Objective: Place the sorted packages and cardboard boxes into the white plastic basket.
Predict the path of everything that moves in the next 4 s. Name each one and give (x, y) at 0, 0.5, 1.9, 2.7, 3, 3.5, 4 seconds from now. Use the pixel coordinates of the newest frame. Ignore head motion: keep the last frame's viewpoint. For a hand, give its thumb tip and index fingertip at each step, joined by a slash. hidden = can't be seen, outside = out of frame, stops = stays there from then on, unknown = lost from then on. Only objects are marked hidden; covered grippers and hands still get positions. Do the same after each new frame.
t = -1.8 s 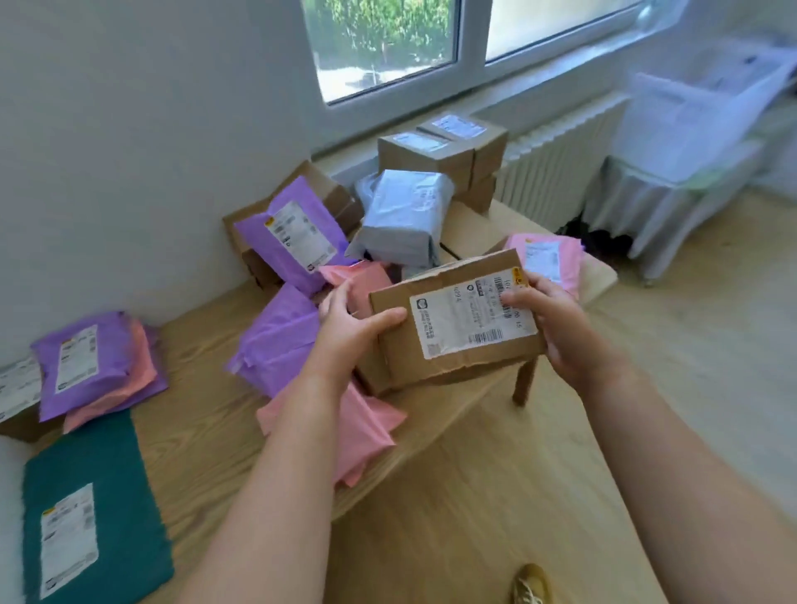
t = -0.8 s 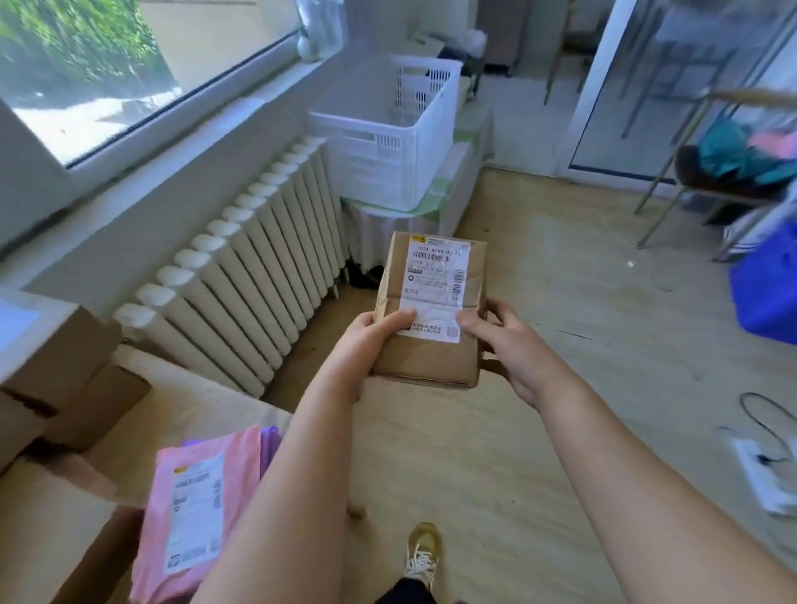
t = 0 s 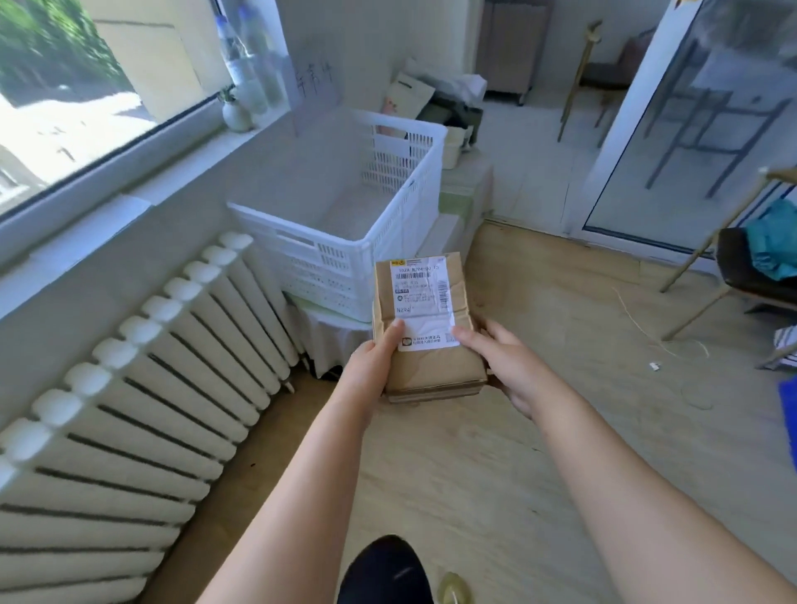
brown cardboard box with white label: (426, 324) (365, 180) (305, 253) (299, 255) (299, 255) hidden hidden
left hand: (406, 317)/(410, 338) (346, 170)/(348, 208) (325, 279)/(327, 272) (300, 218)/(295, 222) (252, 207)/(249, 201) (196, 418)/(187, 415) outside
right hand: (451, 329)/(454, 315) (377, 169)/(387, 181) (321, 245)/(315, 245) (305, 196)/(304, 202) (267, 166)/(261, 172) (192, 337)/(177, 347) outside

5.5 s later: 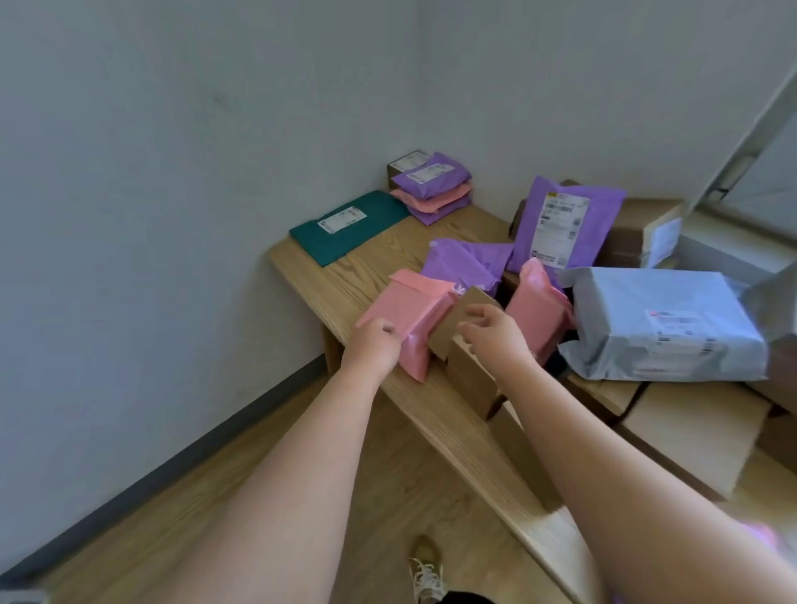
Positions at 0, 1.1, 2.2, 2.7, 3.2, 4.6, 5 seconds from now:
pink mailer with barcode label: (406, 311) (401, 306) (398, 229) (394, 212) (382, 202) (402, 198) (429, 197)
left hand: (396, 328)/(398, 325) (386, 302)/(385, 308) (400, 219)/(408, 222) (396, 202)/(411, 195) (389, 178)/(398, 189) (395, 172)/(410, 188) (422, 185)/(431, 185)
right hand: (464, 328)/(464, 313) (408, 315)/(440, 303) (429, 190)/(443, 195) (445, 173)/(442, 174) (430, 148)/(419, 161) (449, 160)/(442, 155) (460, 208)/(459, 209)

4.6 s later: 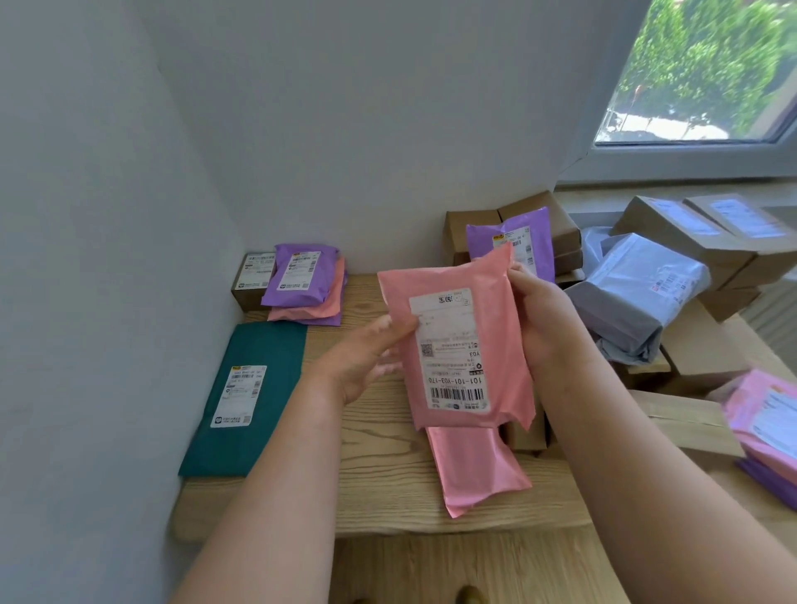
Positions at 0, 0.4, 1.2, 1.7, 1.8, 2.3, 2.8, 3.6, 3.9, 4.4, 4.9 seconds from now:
pink mailer with barcode label: (457, 344) (471, 318) outside outside outside outside outside outside outside outside outside
left hand: (422, 320)/(427, 322) (442, 311)/(448, 304) outside outside outside outside outside outside outside outside outside
right hand: (490, 273)/(485, 273) (554, 316)/(526, 315) outside outside outside outside outside outside outside outside outside

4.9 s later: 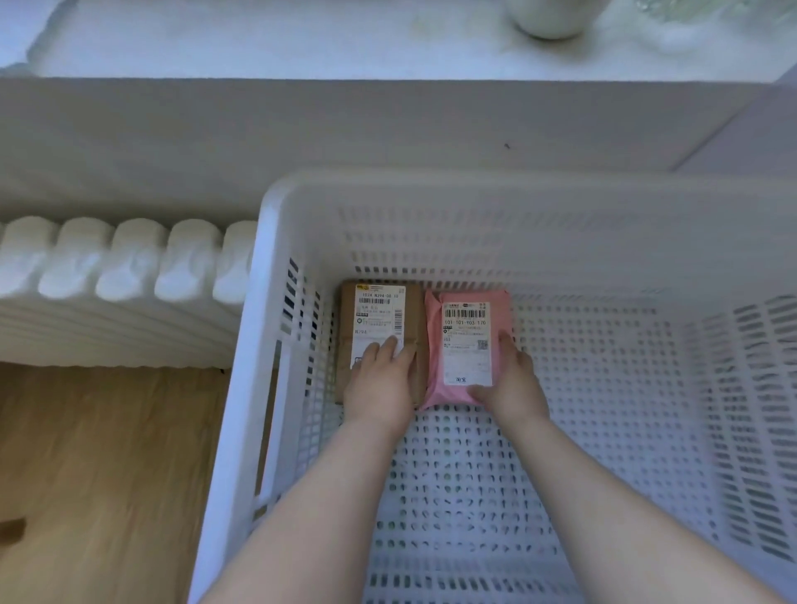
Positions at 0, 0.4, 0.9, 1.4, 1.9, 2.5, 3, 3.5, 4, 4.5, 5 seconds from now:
left hand: (391, 383)/(408, 332) (380, 395)/(409, 335) (355, 348)/(386, 240) outside unknown
right hand: (475, 389)/(498, 337) (473, 401)/(464, 344) (464, 352)/(469, 291) outside unknown

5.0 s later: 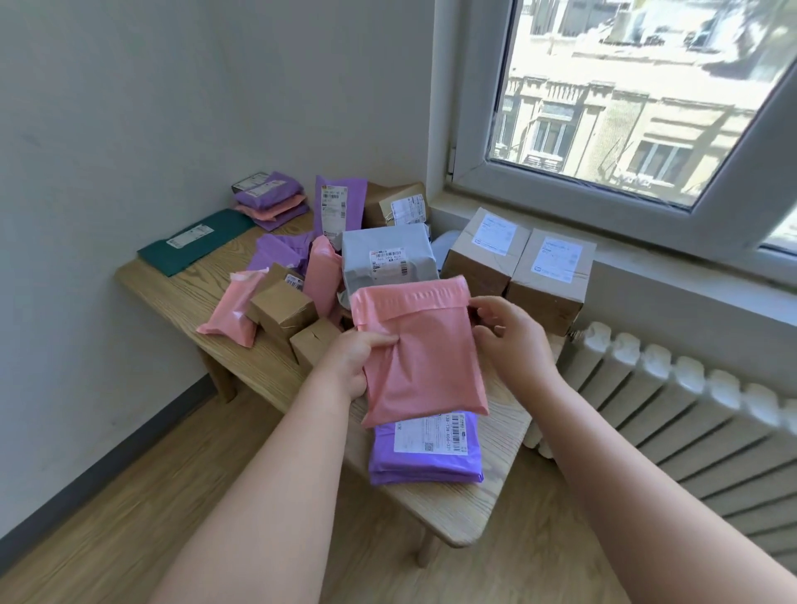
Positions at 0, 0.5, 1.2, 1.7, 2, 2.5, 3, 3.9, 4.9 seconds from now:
pink mailer with yellow-marked label: (418, 351) (416, 363) (428, 360) (446, 370) (444, 364) (447, 307) (440, 344) (452, 362) (474, 340)
left hand: (398, 344)/(403, 337) (402, 352)/(398, 334) (415, 340)/(416, 326) (438, 339)/(442, 328) (422, 328)/(426, 319) (377, 292)/(391, 297) (419, 308)/(420, 308) (456, 316)/(451, 322) (433, 343)/(433, 335)
right hand: (483, 330)/(467, 304) (482, 318)/(476, 316) (485, 313)/(483, 294) (477, 302)/(474, 304) (490, 307)/(479, 302) (479, 326)/(472, 324) (493, 295)/(486, 295) (471, 282)/(466, 281) (551, 305)/(547, 299)

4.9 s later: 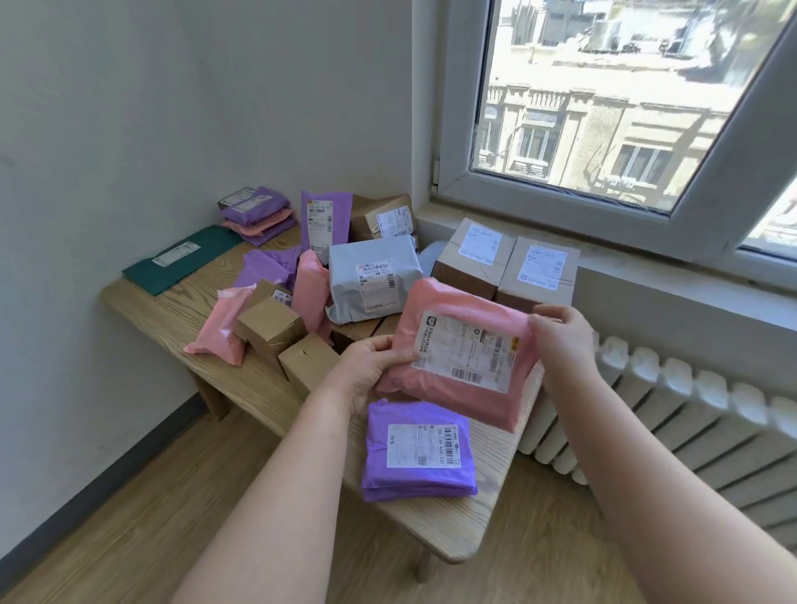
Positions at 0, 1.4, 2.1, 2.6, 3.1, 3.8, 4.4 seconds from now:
pink mailer with yellow-marked label: (463, 351) (447, 354) (473, 373) (424, 327) (309, 337) (127, 292) (169, 233)
left hand: (420, 357)/(420, 349) (420, 348)/(425, 331) (411, 303)/(422, 307) (349, 301)/(358, 294) (269, 334)/(268, 327) (113, 320)/(120, 311) (140, 245)/(137, 241)
right hand: (535, 315)/(532, 309) (465, 298)/(468, 304) (519, 288)/(512, 300) (462, 339)/(464, 333) (355, 328)/(353, 320) (150, 302)/(162, 303) (186, 234)/(197, 233)

